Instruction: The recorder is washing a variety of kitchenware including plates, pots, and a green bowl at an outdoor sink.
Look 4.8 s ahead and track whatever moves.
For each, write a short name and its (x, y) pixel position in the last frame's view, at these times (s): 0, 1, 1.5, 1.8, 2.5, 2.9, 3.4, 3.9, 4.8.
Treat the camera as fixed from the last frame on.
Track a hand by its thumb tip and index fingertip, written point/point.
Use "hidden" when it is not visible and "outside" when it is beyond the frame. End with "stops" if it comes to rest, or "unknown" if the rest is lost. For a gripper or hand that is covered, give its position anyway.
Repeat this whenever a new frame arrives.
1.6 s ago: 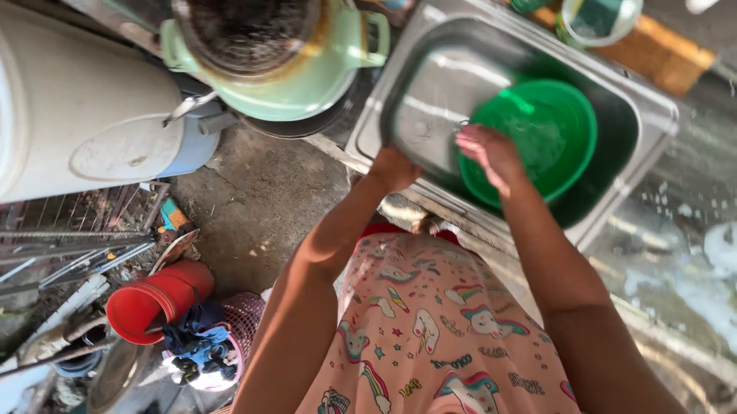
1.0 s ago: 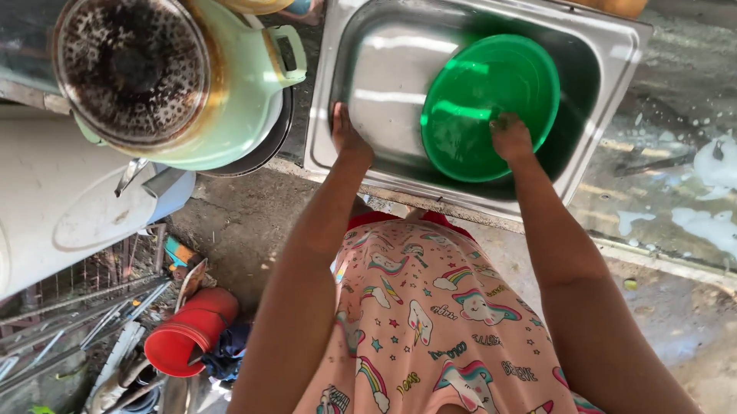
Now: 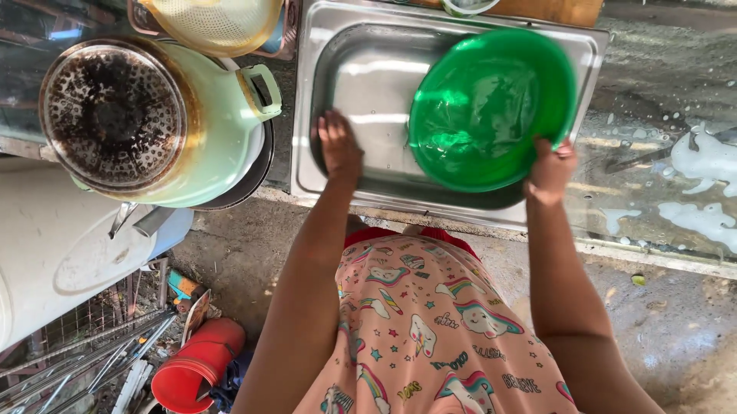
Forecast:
green plastic bowl: (493, 110) (543, 94) (540, 104) (516, 111) (490, 117) (469, 117) (493, 129) (534, 120) (579, 135)
left hand: (367, 150)/(346, 115) (446, 133)/(438, 97) (430, 118)/(425, 93) (422, 99)/(448, 110) (418, 148)/(425, 134) (406, 151)/(408, 122) (436, 160)/(427, 117) (465, 165)/(463, 142) (512, 185)/(495, 157)
right hand: (535, 139)/(542, 136) (567, 145)/(578, 135) (568, 156)/(573, 155) (558, 145)/(557, 140) (561, 115)/(546, 136) (566, 171)/(550, 172) (509, 193)/(528, 171) (599, 185)/(627, 158) (591, 127)/(608, 94)

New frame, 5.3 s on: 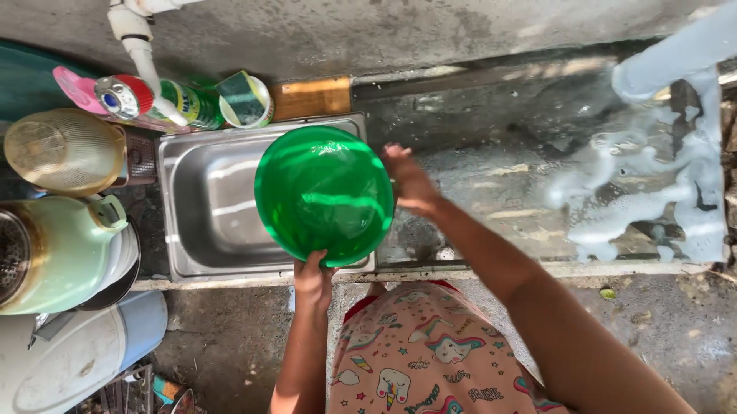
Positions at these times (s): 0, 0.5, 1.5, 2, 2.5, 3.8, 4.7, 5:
green plastic bowl: (324, 195) (315, 186) (319, 170) (332, 171) (349, 167) (374, 175) (359, 166) (352, 178)
left hand: (323, 253)/(312, 232) (315, 235)/(291, 219) (316, 224)/(301, 207) (327, 223)/(312, 205) (340, 218)/(324, 198) (346, 222)/(321, 184) (342, 218)/(327, 188) (337, 231)/(322, 208)
right hand: (391, 177)/(393, 152) (398, 134)/(400, 112) (354, 109)/(364, 80) (414, 103)/(427, 74) (422, 142)/(431, 113) (433, 216)/(451, 191) (484, 255)/(500, 221) (623, 231)/(661, 211)

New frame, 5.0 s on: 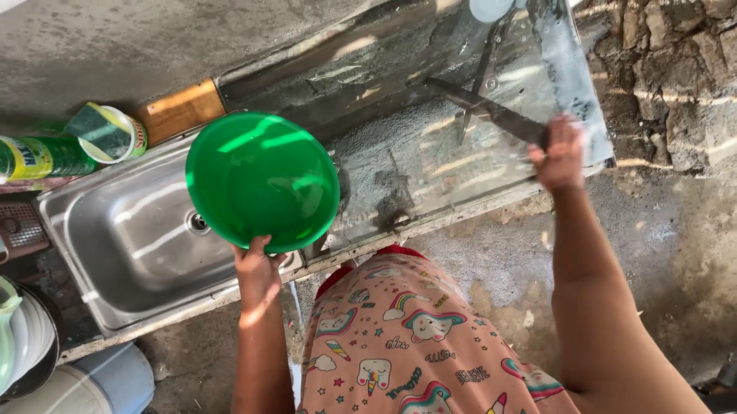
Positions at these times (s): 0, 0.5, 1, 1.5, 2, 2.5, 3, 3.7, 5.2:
green plastic bowl: (263, 182) (304, 168) (287, 168) (210, 218) (275, 198) (335, 166) (392, 143) (368, 173) (288, 217)
clear bottle with yellow cap: (493, 8) (493, 8) (493, 8) (493, 8) (493, 8) (493, 8) (493, 8) outside (232, 71)
left hand: (265, 237)/(244, 221) (304, 220)/(265, 201) (279, 223)/(236, 202) (227, 270)/(202, 260) (277, 250)/(242, 236) (330, 206)/(290, 202) (384, 185)/(356, 178) (375, 217)/(358, 213) (294, 266)/(286, 256)
right hand: (532, 144)/(556, 114) (395, 160)/(394, 130) (331, 168)/(334, 126) (304, 243)/(297, 221) (395, 176)/(398, 151) (385, 191)/(376, 162) (472, 120)/(475, 84) outside (275, 121)/(290, 114)

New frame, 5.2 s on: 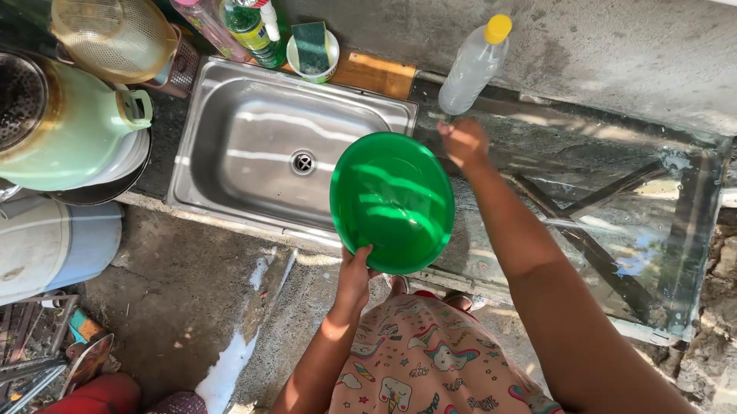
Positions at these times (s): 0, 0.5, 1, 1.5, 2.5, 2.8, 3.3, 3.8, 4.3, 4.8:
green plastic bowl: (391, 202) (384, 208) (435, 205) (489, 177) (512, 190) (518, 189) (534, 193) (506, 186) (554, 195) (541, 185)
left hand: (368, 247)/(360, 232) (360, 253)/(353, 235) (410, 244)/(399, 224) (478, 213)/(438, 194) (494, 226)/(468, 213) (499, 227)/(475, 212) (516, 233)/(487, 216) (490, 239)/(459, 212) (530, 240)/(506, 210) (527, 237)/(490, 210)
right hand: (437, 122)/(447, 125) (405, 124)/(422, 99) (523, 163)/(548, 137) (511, 184)/(514, 156) (597, 155)/(626, 133) (643, 164)/(670, 140) (688, 164)/(722, 152) (524, 232)/(535, 201) (494, 245)/(490, 229) (641, 194)/(667, 171)

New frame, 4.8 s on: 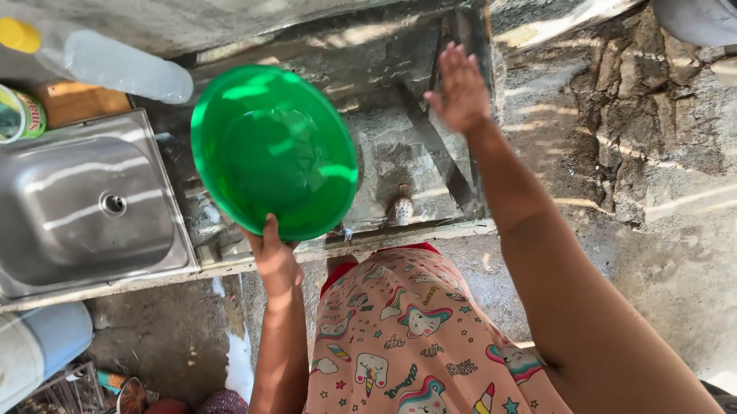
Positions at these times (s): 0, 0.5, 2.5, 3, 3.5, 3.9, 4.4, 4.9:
green plastic bowl: (275, 153) (318, 150) outside outside outside outside outside outside
left hand: (271, 217)/(238, 203) (294, 206)/(250, 190) (96, 236)/(102, 227) (89, 222)/(104, 211) (103, 196)/(116, 185) (69, 160)/(46, 136) (7, 119)/outside (19, 203)/(7, 198)
right hand: (426, 89)/(445, 49) (354, 157)/(359, 123) outside outside (10, 41)/(8, 47) (52, 77)/(76, 105) outside outside

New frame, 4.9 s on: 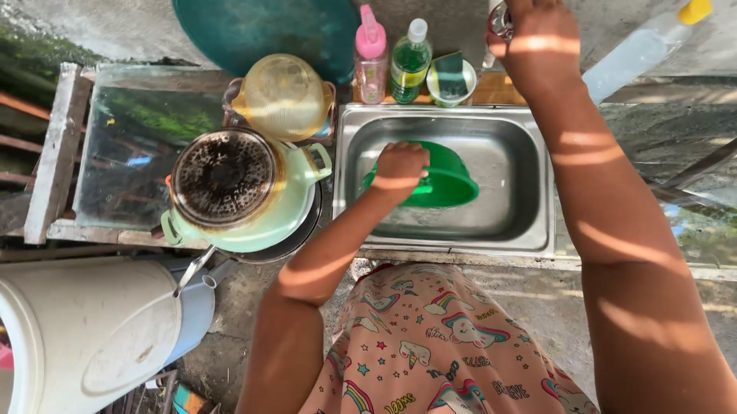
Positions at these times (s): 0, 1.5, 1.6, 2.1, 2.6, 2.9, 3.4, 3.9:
green plastic bowl: (424, 175) (302, 109) (301, 108) (320, 111) (321, 115) (308, 100) stops
chrome and red faucet knob: (504, 21) (513, 7) stops
left hand: (425, 173)/(424, 166) (317, 127)/(314, 123) (314, 130)/(310, 128) (320, 130)/(305, 111) (273, 95)/(241, 91) (242, 78)/(227, 66) (202, 104)/(197, 106) (237, 102)/(233, 96)
right hand: (494, 40)/(510, 3) (548, 24)/(547, 7) (532, 45)/(524, 55) (519, 103)/(529, 109) (495, 121)/(516, 127) (488, 131)/(511, 138) (499, 141)/(509, 142) (485, 154)/(492, 146)

